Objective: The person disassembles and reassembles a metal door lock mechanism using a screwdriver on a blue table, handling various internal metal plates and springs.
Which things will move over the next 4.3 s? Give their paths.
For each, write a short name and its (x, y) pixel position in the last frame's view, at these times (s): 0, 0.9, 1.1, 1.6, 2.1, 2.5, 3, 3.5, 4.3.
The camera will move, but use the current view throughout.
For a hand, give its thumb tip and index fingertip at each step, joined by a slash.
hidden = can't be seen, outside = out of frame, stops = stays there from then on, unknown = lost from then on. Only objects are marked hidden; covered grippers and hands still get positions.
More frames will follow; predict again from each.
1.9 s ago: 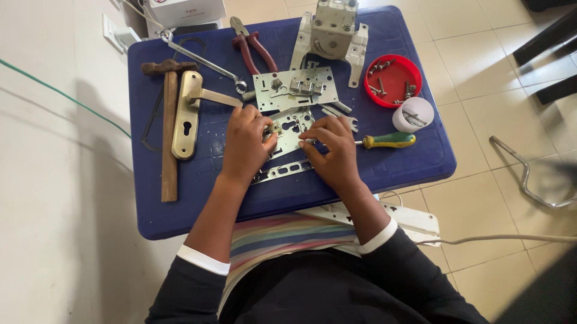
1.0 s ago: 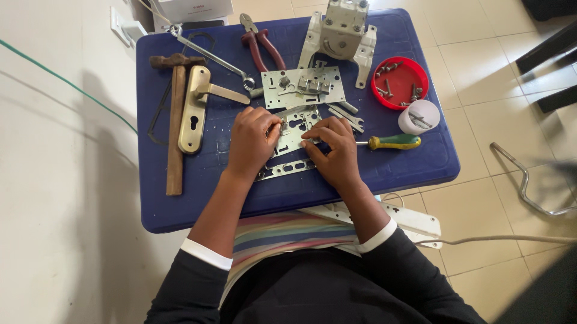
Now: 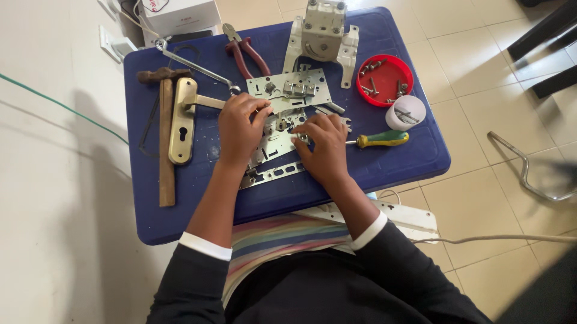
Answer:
open metal lock case: (279, 138) (267, 144) stops
long slotted metal faceplate: (279, 172) (279, 172) (279, 172) (279, 172) (279, 172) (279, 172) (277, 172) (278, 173) (287, 205)
small metal spindle hub: (272, 127) (273, 120) (274, 121) (279, 121) (269, 111) (261, 102) (252, 92) stops
left hand: (270, 108)/(267, 104) (262, 119)/(267, 111) (264, 120)/(269, 113) (274, 123)/(278, 116) (255, 93)/(256, 89) (262, 96)/(263, 93) (242, 175)/(236, 166) (249, 183)/(235, 170) (247, 193)/(238, 184)
right hand: (294, 141)/(295, 132) (279, 129)/(283, 123) (279, 131)/(283, 124) (278, 129)/(281, 119) (300, 132)/(304, 124) (309, 130)/(313, 128) (304, 178)/(300, 164) (306, 184)/(301, 169) (300, 206)/(308, 194)

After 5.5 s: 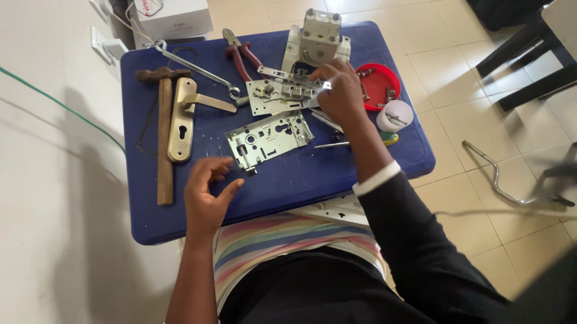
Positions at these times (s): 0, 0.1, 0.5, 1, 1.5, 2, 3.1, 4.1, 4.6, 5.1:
left hand: (246, 181)/(232, 162) (251, 183)/(225, 147) (266, 178)/(227, 130) (264, 173)/(230, 133) (264, 174)/(233, 137) (265, 174)/(234, 138) (267, 179)/(230, 138) (261, 183)/(237, 145) (262, 182)/(234, 146) (261, 180)/(234, 156)
right hand: (324, 90)/(315, 78) (322, 109)/(321, 95) (297, 156)/(306, 138) (292, 146)/(307, 140) (300, 146)/(308, 140) (299, 144)/(308, 139) (305, 135)/(316, 126) (260, 183)/(258, 166) (255, 164)/(250, 153) (251, 157)/(251, 149)

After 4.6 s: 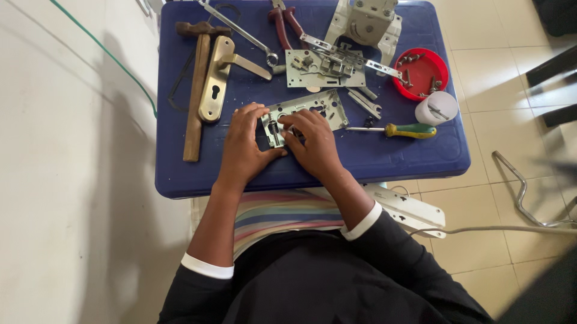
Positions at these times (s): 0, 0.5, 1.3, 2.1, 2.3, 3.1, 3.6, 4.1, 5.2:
left hand: (286, 153)/(266, 111) (286, 150)/(264, 122) (281, 162)/(271, 112) (277, 142)/(266, 116) (268, 126)/(259, 112) (267, 120)/(257, 109) (265, 122)/(258, 115) stops
right hand: (283, 133)/(281, 121) (280, 125)/(281, 117) (287, 158)/(285, 141) (284, 152)/(286, 143) (285, 152)/(285, 145) (279, 156)/(284, 142) (281, 156)/(282, 144) (282, 158)/(271, 131) (282, 158)/(272, 128)

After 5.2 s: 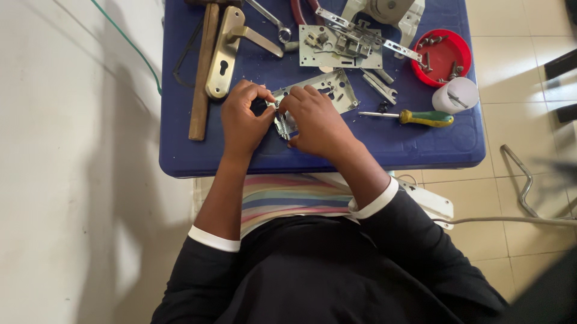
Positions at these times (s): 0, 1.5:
right hand: (292, 144)/(283, 112) (290, 133)/(293, 125)

